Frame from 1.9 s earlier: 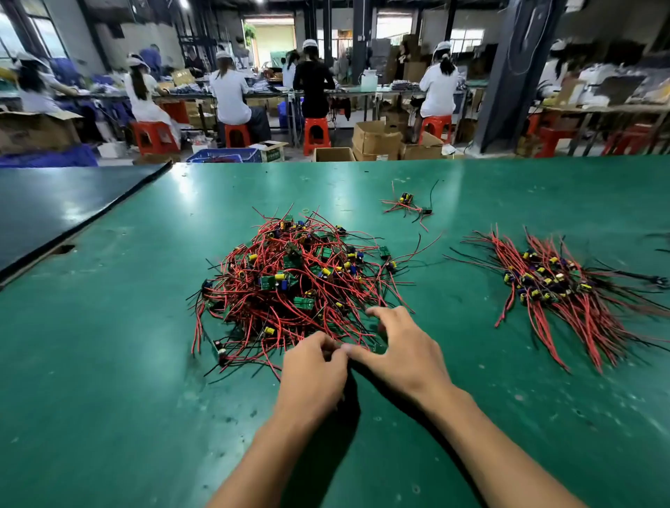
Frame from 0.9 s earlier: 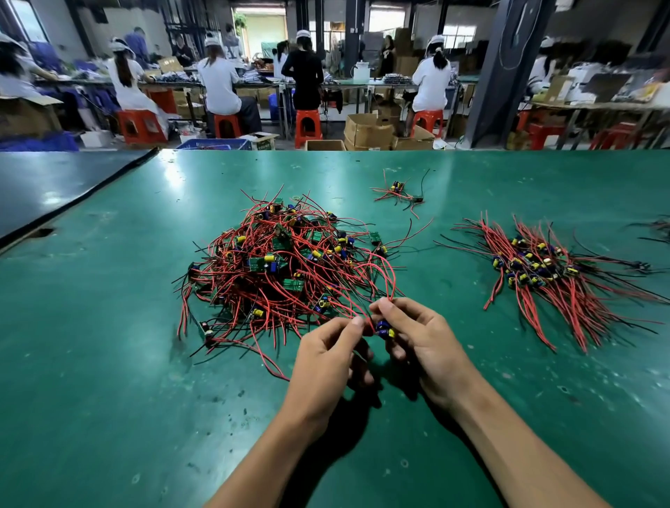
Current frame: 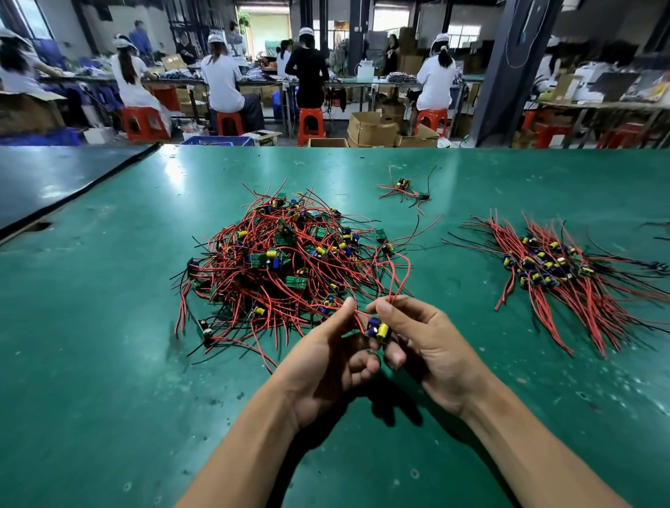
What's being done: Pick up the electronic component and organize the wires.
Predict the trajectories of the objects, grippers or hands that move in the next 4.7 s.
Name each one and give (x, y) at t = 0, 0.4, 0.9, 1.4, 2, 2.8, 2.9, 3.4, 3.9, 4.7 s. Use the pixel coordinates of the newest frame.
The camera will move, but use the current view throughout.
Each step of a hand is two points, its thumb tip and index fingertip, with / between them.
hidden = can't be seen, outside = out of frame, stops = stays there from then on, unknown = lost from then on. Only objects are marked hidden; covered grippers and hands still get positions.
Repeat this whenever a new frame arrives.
small circuit board with red and black wires: (377, 329) (389, 313) (388, 319) (399, 343) (387, 347) (380, 359) (378, 360) (371, 361) stops
left hand: (358, 296)/(389, 318) (365, 314)/(373, 305) (371, 323)/(382, 328) (395, 354)/(389, 329) (384, 344)/(389, 333) (388, 332)/(396, 336) (385, 332)/(394, 334) (389, 338)/(393, 342) (389, 338)/(398, 337) (388, 333)/(399, 343)
right hand: (376, 311)/(365, 311) (398, 292)/(398, 296) (394, 303)/(389, 306) (387, 308)/(386, 314) (374, 320)/(378, 326) (378, 322)/(363, 321) (376, 323)/(363, 322) (394, 303)/(394, 298) (409, 294)/(404, 288) (411, 293)/(403, 292)

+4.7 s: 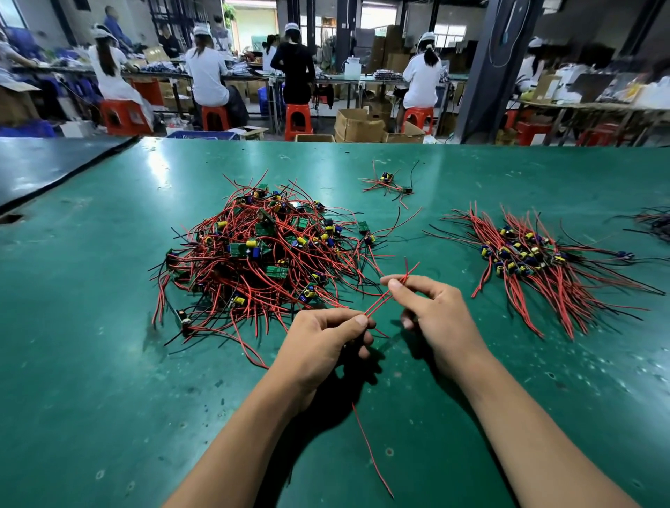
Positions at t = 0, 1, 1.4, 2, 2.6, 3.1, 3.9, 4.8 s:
small circuit board with red and black wires: (351, 350) (343, 345) (351, 350) (346, 345) (355, 355) (353, 348) (326, 306) (368, 322)
left hand: (366, 320)/(376, 329) (360, 318)/(370, 324) (367, 330)/(376, 336) (359, 316)/(369, 323) (373, 331)/(379, 336) (367, 325)/(373, 330) (322, 280)/(326, 283) (367, 315)/(367, 318)
right hand: (389, 281)/(381, 280) (415, 271)/(410, 272) (422, 270)/(423, 276) (355, 307)/(352, 311) (404, 277)/(411, 277) (421, 266)/(419, 276) (326, 341)/(330, 330) (358, 308)/(361, 307)

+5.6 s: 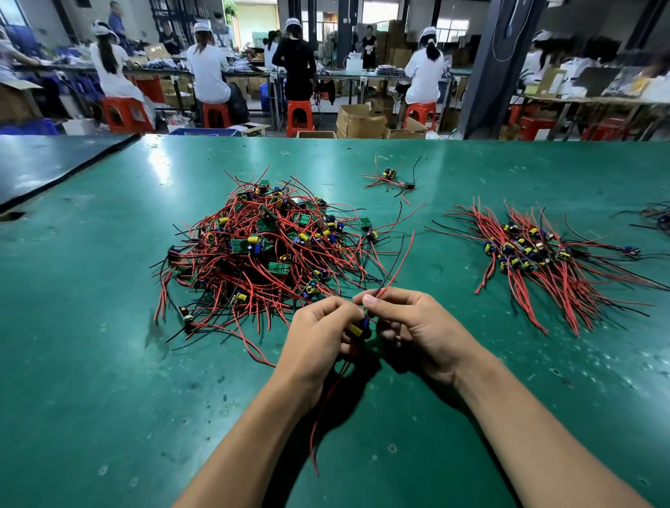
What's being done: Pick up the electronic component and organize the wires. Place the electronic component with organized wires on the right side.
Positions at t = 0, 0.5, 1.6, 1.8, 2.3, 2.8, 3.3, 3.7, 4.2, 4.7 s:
small circuit board with red and black wires: (359, 328) (361, 333) (365, 338) (366, 340) (366, 344) (367, 318) (377, 293) (461, 292) (490, 295) (490, 295)
small circuit board with red and black wires: (311, 289) (311, 289) (311, 289) (311, 289) (311, 289) (311, 289) (311, 289) (317, 291) (325, 292) (349, 299)
left hand: (362, 315)/(368, 321) (363, 318)/(371, 321) (371, 327)/(372, 334) (367, 329)/(374, 339) (368, 335)/(373, 342) (342, 283)/(368, 309) (339, 279)/(369, 292) (342, 303)/(347, 289) (347, 307)/(355, 299) (377, 322)/(379, 322)
right hand: (360, 303)/(350, 305) (354, 299)/(355, 313) (416, 261)/(405, 275) (426, 260)/(418, 272) (414, 268)/(418, 273) (428, 256)/(417, 269) (366, 296)/(374, 276) (424, 285)/(438, 264) (408, 302)/(420, 286) (393, 292)/(391, 289)

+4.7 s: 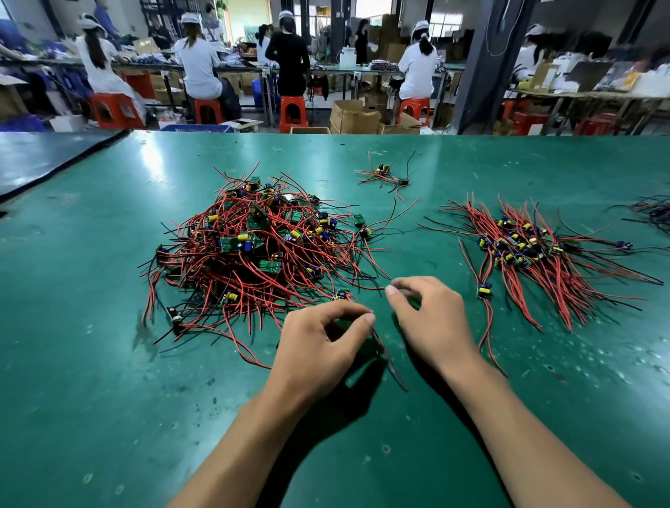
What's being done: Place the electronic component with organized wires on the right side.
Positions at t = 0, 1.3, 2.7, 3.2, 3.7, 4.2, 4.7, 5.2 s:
small circuit board with red and black wires: (342, 296) (376, 307) (368, 341) (366, 345) (365, 346) (362, 344) (358, 340) (362, 352)
left hand: (371, 319)/(374, 320) (344, 288)/(356, 308) (371, 319)/(367, 319) (369, 321)/(384, 329) (372, 319)/(385, 330) (370, 320)/(380, 330) (364, 318)/(375, 325) (372, 324)/(382, 333)
right hand: (387, 289)/(386, 286) (371, 287)/(371, 294) (361, 297)/(369, 311) (359, 296)/(356, 312) (375, 280)/(363, 289) (406, 272)/(397, 263) (386, 271)/(379, 275) (362, 294)/(354, 309)

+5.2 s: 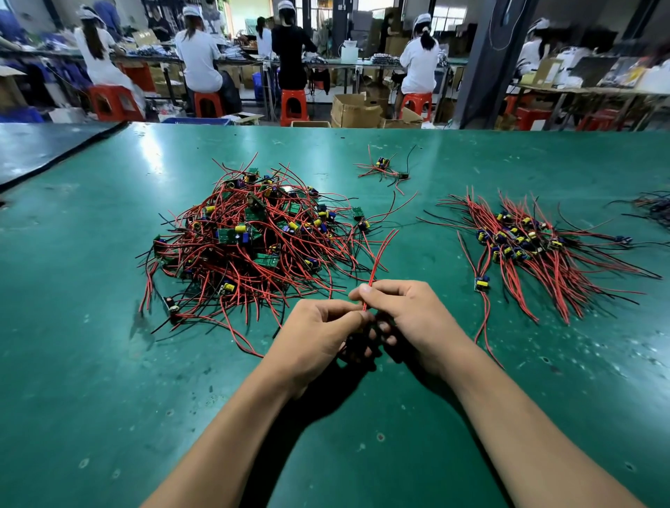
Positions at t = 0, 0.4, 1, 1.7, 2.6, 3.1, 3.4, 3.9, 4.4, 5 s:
small circuit board with red and black wires: (357, 342) (358, 357) (361, 362) (356, 347) (343, 280) (354, 267) (371, 292) (358, 304) (349, 310) (352, 323)
left hand: (368, 315)/(378, 324) (386, 329)/(395, 334) (385, 335)/(392, 343) (368, 326)/(378, 334) (339, 282)/(343, 265) (346, 292)/(346, 259) (343, 280)/(359, 289) (358, 306)/(350, 296) (352, 303)/(361, 302) (356, 305)/(369, 309)
right hand: (358, 286)/(350, 301) (377, 266)/(377, 288) (396, 254)/(403, 279) (412, 247)/(412, 273) (331, 307)/(358, 305) (365, 265)/(350, 276) (379, 284)/(373, 302) (354, 284)/(359, 297) (354, 291)/(344, 293) (353, 291)/(340, 292)

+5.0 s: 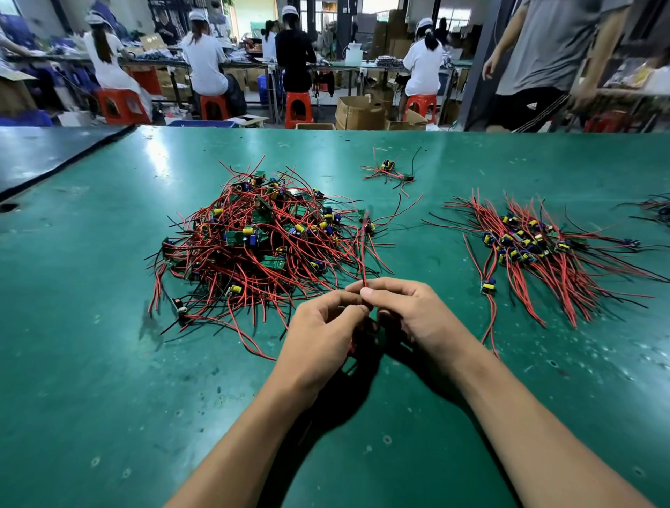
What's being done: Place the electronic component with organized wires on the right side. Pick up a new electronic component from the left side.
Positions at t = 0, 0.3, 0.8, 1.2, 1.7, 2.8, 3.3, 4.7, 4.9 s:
small circuit board with red and black wires: (358, 327) (359, 330) hidden hidden hidden hidden (366, 350) (390, 286) (445, 278)
left hand: (362, 308)/(375, 312) (360, 304)/(371, 311) (367, 318)/(370, 330) (370, 325)/(373, 337) (374, 329)/(374, 342) (377, 324)/(379, 338) (380, 326)/(381, 341) (324, 270)/(364, 280) (325, 272)/(364, 288)
right hand: (359, 294)/(346, 295) (355, 294)/(350, 297) (376, 286)/(367, 284) (392, 273)/(386, 271) (417, 255)/(412, 268) (405, 257)/(408, 272) (422, 251)/(415, 273) (376, 285)/(381, 261) (432, 275)/(444, 260)

